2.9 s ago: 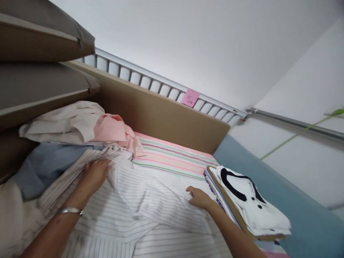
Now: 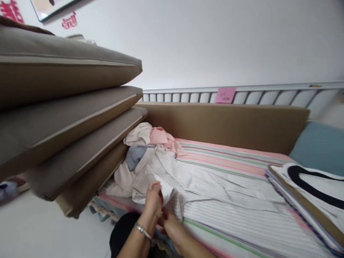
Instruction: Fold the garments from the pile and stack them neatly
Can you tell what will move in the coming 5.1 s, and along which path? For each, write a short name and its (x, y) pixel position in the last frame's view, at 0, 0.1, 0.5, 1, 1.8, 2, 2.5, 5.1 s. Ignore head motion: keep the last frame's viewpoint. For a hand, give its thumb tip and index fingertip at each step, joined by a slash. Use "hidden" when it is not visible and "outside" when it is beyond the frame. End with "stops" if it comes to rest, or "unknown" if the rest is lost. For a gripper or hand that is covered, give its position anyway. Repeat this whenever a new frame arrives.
white pinstriped collared shirt: (210, 197) (211, 197) (207, 196) (203, 194) (209, 193) (211, 192) (203, 189) (194, 192)
right hand: (153, 213)/(153, 208) (154, 206)/(152, 208) (162, 193)/(158, 193) (184, 207)/(180, 200) (177, 201)/(177, 192) (179, 180)/(177, 182) (189, 128)/(188, 128) (304, 227)/(312, 230)

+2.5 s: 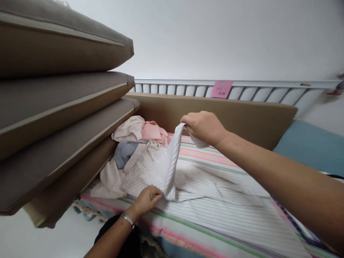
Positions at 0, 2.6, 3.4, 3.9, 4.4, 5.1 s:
white pinstriped collared shirt: (199, 193) (187, 191) (184, 192) (177, 185) (163, 182) (165, 185)
left hand: (162, 196)/(165, 197) (148, 192)/(144, 186) (237, 178)/(224, 171) unknown
right hand: (186, 125)/(185, 125) (288, 223)/(294, 223) (279, 215)/(266, 209) (212, 185)/(211, 174) (184, 181)/(181, 175) (200, 153)/(198, 155)

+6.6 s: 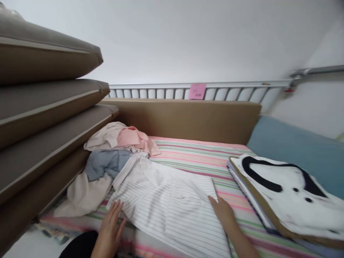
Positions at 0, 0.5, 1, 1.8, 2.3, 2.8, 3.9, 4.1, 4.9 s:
white pinstriped collared shirt: (167, 204) (186, 215) (193, 216) (198, 218) (192, 218) (190, 214) (203, 219) (213, 220) (208, 221)
left hand: (123, 219)/(123, 203) (164, 231)/(167, 214) (197, 211)/(194, 205) (200, 209)/(198, 215) (194, 254)/(193, 229) (161, 218)/(159, 205) (179, 177)/(181, 174) (249, 220)/(251, 213) (199, 183)/(195, 186)
right hand: (209, 195)/(210, 198) (231, 208)/(233, 197) (224, 210)/(220, 201) (227, 206)/(222, 199) (208, 216)/(202, 203) (206, 218)/(202, 204) (208, 206)/(198, 195) (264, 216)/(237, 202) (247, 235)/(243, 229)

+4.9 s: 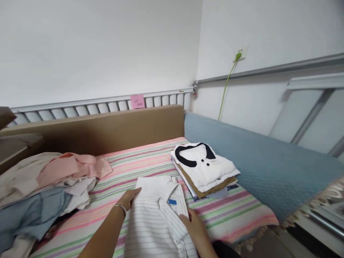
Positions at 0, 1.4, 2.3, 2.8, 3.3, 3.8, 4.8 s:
white pinstriped collared shirt: (156, 222) (119, 241) (123, 237) (125, 237) (126, 242) (128, 242) (129, 244)
left hand: (145, 189)/(143, 193) (88, 223)/(87, 227) (87, 223)/(87, 222) (93, 243)/(90, 248) (93, 250)/(91, 255) (92, 251)/(90, 257) (92, 253)/outside
right hand: (183, 215)/(182, 211) (147, 203)/(149, 206) (156, 202)/(157, 204) (150, 211)/(151, 208) (164, 230)/(166, 227) (172, 238)/(174, 242) (152, 199)/(153, 196)

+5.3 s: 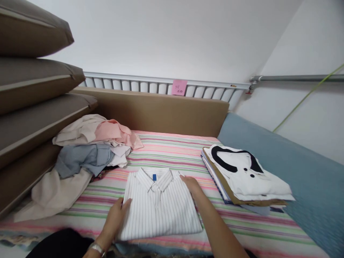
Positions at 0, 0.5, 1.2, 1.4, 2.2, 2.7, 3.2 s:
left hand: (129, 199)/(128, 202) (128, 199)/(127, 203) (173, 173)/(171, 176) (172, 172)/(170, 173) (170, 175)/(170, 175) (184, 191)/(183, 179) (185, 188)/(183, 179)

